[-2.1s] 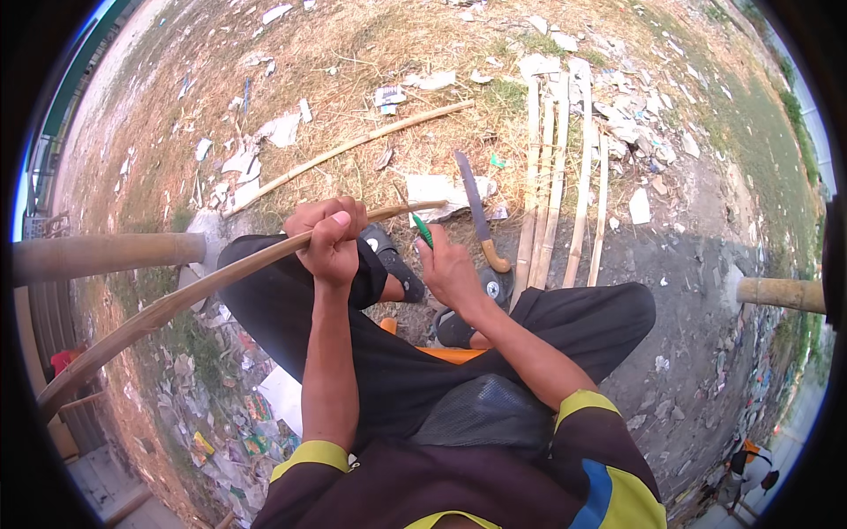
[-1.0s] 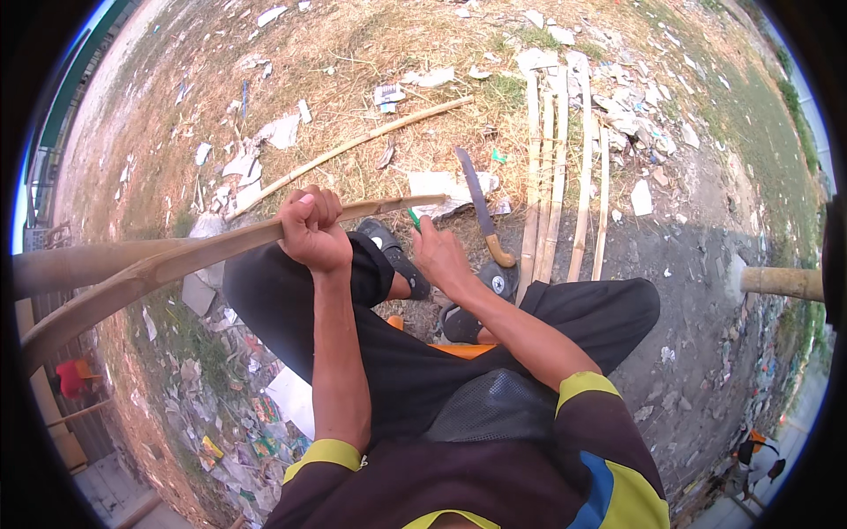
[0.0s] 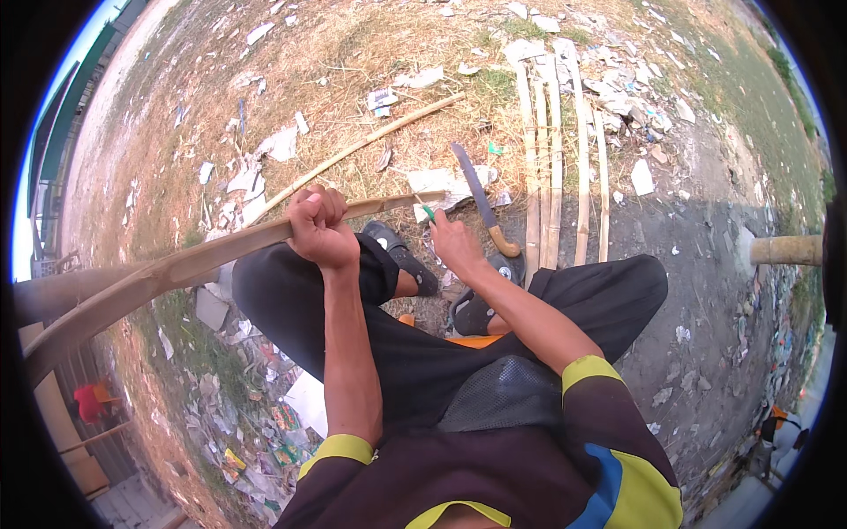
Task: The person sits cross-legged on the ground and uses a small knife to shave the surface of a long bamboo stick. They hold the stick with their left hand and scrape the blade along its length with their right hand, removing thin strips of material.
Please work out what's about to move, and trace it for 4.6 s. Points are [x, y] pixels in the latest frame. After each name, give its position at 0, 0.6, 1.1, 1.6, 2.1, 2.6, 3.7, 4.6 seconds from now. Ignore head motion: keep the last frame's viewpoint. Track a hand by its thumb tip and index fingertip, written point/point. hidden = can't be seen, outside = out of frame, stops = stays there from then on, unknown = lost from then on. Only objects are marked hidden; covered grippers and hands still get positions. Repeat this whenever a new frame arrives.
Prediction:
long bamboo stick: [273, 233] [269, 232] [255, 241] [260, 237] [282, 229] [284, 246] [311, 250] [311, 244]
small green-handled knife: [427, 210] [428, 208] [410, 211] [456, 205] [446, 213] [444, 203] [431, 217] [450, 217]
left hand: [309, 196]/[313, 226] [300, 198]/[305, 227] [283, 204]/[292, 233] [292, 201]/[298, 229] [323, 196]/[321, 225] [325, 212]/[323, 239] [374, 234]/[352, 238] [370, 230]/[348, 238]
right hand: [436, 226]/[447, 223] [426, 226]/[436, 224] [416, 227]/[425, 221] [456, 218]/[465, 217] [448, 220]/[458, 220] [445, 210]/[453, 213] [434, 228]/[443, 233] [448, 225]/[457, 230]

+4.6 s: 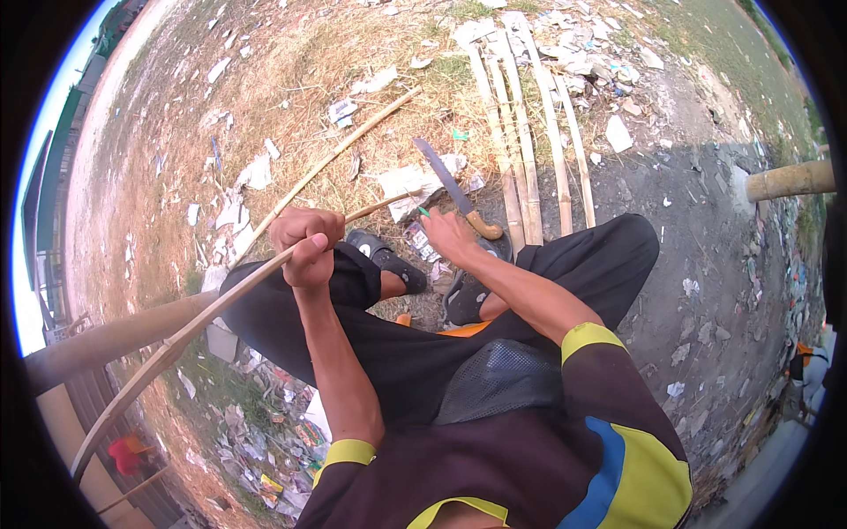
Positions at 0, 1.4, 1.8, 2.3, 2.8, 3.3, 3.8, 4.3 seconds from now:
small green-handled knife: [422, 210] [429, 189] [384, 210] [381, 215] [399, 201] [400, 215] [404, 213] [423, 210]
left hand: [319, 243]/[307, 253] [297, 238]/[293, 254] [315, 247]/[302, 254] [305, 249]/[295, 261] [319, 237]/[307, 252] [322, 247]/[308, 259] [321, 255]/[303, 258] [319, 246]/[305, 255]
right hand: [421, 219]/[433, 222] [423, 197]/[434, 206] [386, 224]/[399, 226] [382, 225]/[397, 223] [402, 208]/[409, 206] [403, 224]/[411, 223] [406, 220]/[416, 222] [421, 210]/[431, 214]

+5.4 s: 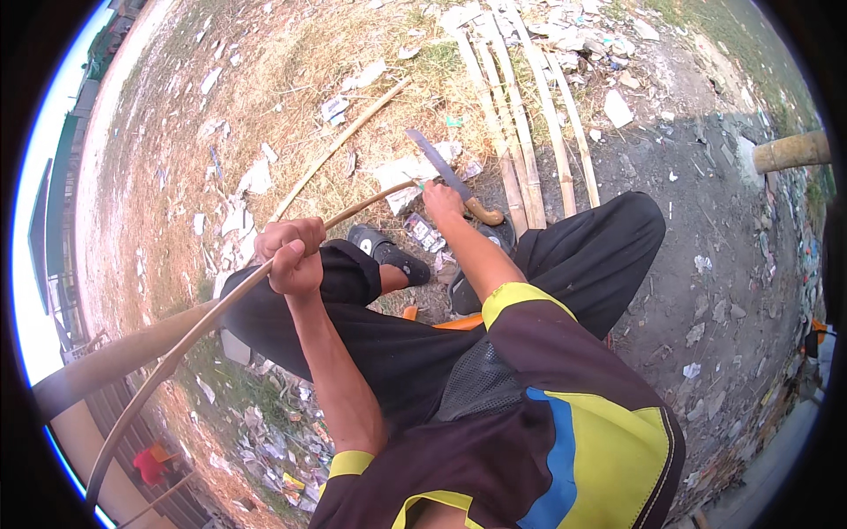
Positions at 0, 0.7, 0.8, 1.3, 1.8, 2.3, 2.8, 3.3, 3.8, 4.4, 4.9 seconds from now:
long bamboo stick: [259, 274] [248, 275] [249, 274] [259, 282] [261, 279] [267, 286] [275, 292] [273, 285] [265, 282] [265, 279] [261, 276]
small green-handled knife: [422, 186] [437, 176] [418, 184] [433, 188] [439, 183] [402, 202] [405, 199] [404, 200] [400, 204] [405, 202] [422, 184]
left hand: [296, 245]/[290, 262] [275, 234]/[280, 259] [277, 237]/[282, 261] [292, 244]/[291, 264] [290, 240]/[292, 263] [307, 249]/[303, 263] [324, 250]/[311, 258] [320, 246]/[311, 255] [303, 252]/[298, 260] [302, 248]/[296, 260] [298, 244]/[294, 256]
right hand: [432, 192]/[436, 191] [438, 184]/[446, 181] [418, 188]/[428, 190] [445, 195]/[446, 192] [440, 186]/[449, 188] [404, 213]/[417, 212] [405, 208]/[416, 208] [407, 208]/[418, 207] [405, 208]/[415, 209] [411, 204]/[422, 204] [420, 196]/[428, 194]

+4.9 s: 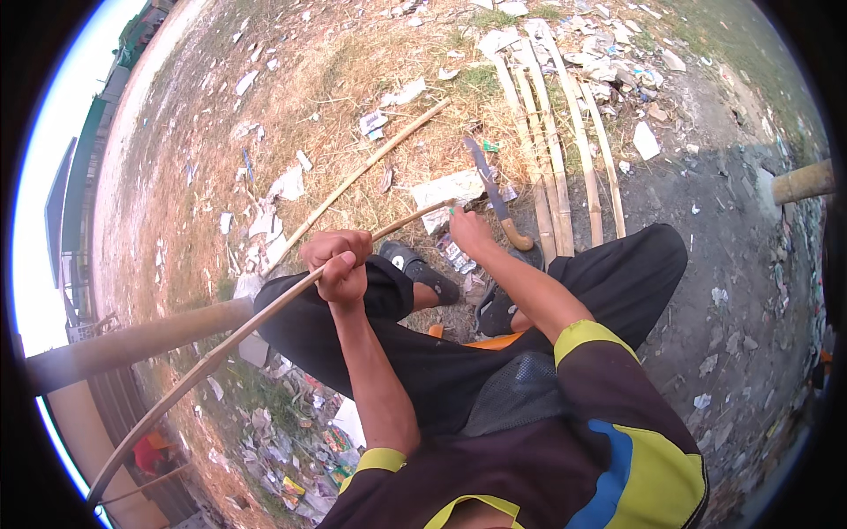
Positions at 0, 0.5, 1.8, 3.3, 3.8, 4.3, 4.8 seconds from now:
small green-handled knife: [457, 206] [455, 210] [453, 211] [450, 211] [454, 209] [452, 215] [494, 188]
left hand: [346, 257]/[338, 268] [345, 250]/[337, 268] [328, 237]/[335, 269] [359, 260]/[345, 265] [356, 260]/[347, 266] [352, 258]/[343, 266] [350, 255]/[339, 264]
right hand: [454, 218]/[462, 216] [454, 217]/[463, 217] [458, 216]/[467, 215] [447, 218]/[459, 218] [454, 218]/[463, 217] [454, 221]/[464, 223] [487, 187]/[488, 197]

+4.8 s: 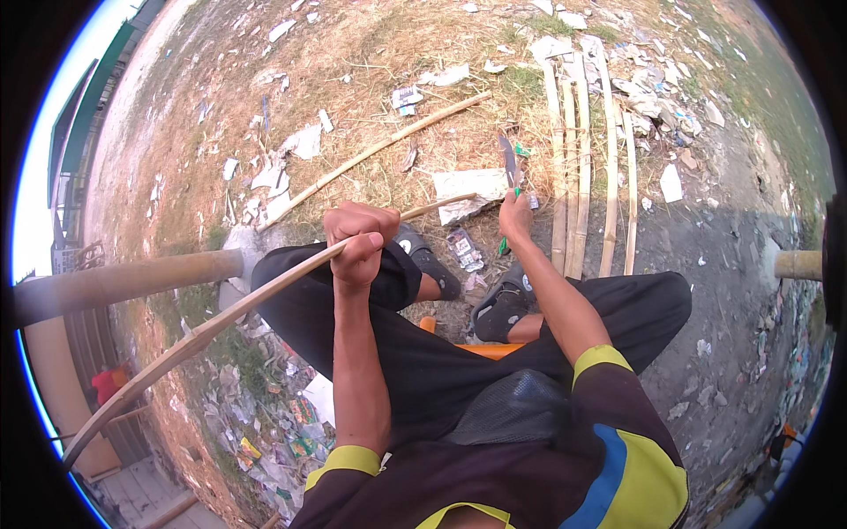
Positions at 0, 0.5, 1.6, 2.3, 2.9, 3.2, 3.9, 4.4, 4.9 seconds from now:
long bamboo stick: [316, 261] [314, 260] [321, 236] [320, 248] [327, 262] [331, 266] [333, 260] [328, 262] [326, 266]
small green-handled knife: [516, 193] [451, 204] [467, 210] [489, 202] [460, 213] [464, 216] [471, 213] [465, 209] [475, 205]
left hand: [376, 241]/[358, 247] [376, 247]/[358, 250] [383, 222]/[360, 236] [373, 230]/[356, 239] [389, 246]/[368, 248] [400, 253]/[373, 249] [401, 250]/[373, 248] [390, 243]/[367, 245] [387, 240]/[365, 244]
right hand: [509, 191]/[508, 200] [452, 209]/[461, 211] [466, 216]/[475, 218] [489, 209]/[496, 213] [457, 218]/[467, 224] [462, 221]/[475, 226] [468, 218]/[479, 223] [463, 212]/[474, 217] [472, 211]/[482, 214]

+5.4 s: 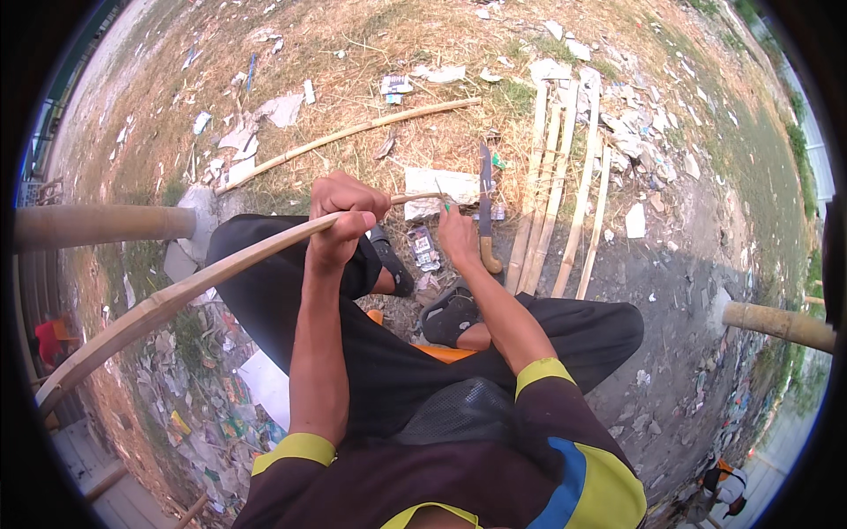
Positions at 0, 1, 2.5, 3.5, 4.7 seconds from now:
long bamboo stick: [299, 233] [295, 222] [298, 216] [290, 209] [295, 214]
small green-handled knife: [446, 205] [448, 207] [414, 208] [424, 195] [421, 209]
left hand: [371, 222]/[343, 224] [364, 204]/[342, 220] [332, 159]/[340, 206] [349, 180]/[336, 214] [359, 198]/[337, 219]
right hand: [444, 212]/[451, 218] [446, 211]/[452, 216] [408, 216]/[418, 219] [422, 204]/[429, 209] [416, 220]/[421, 222]

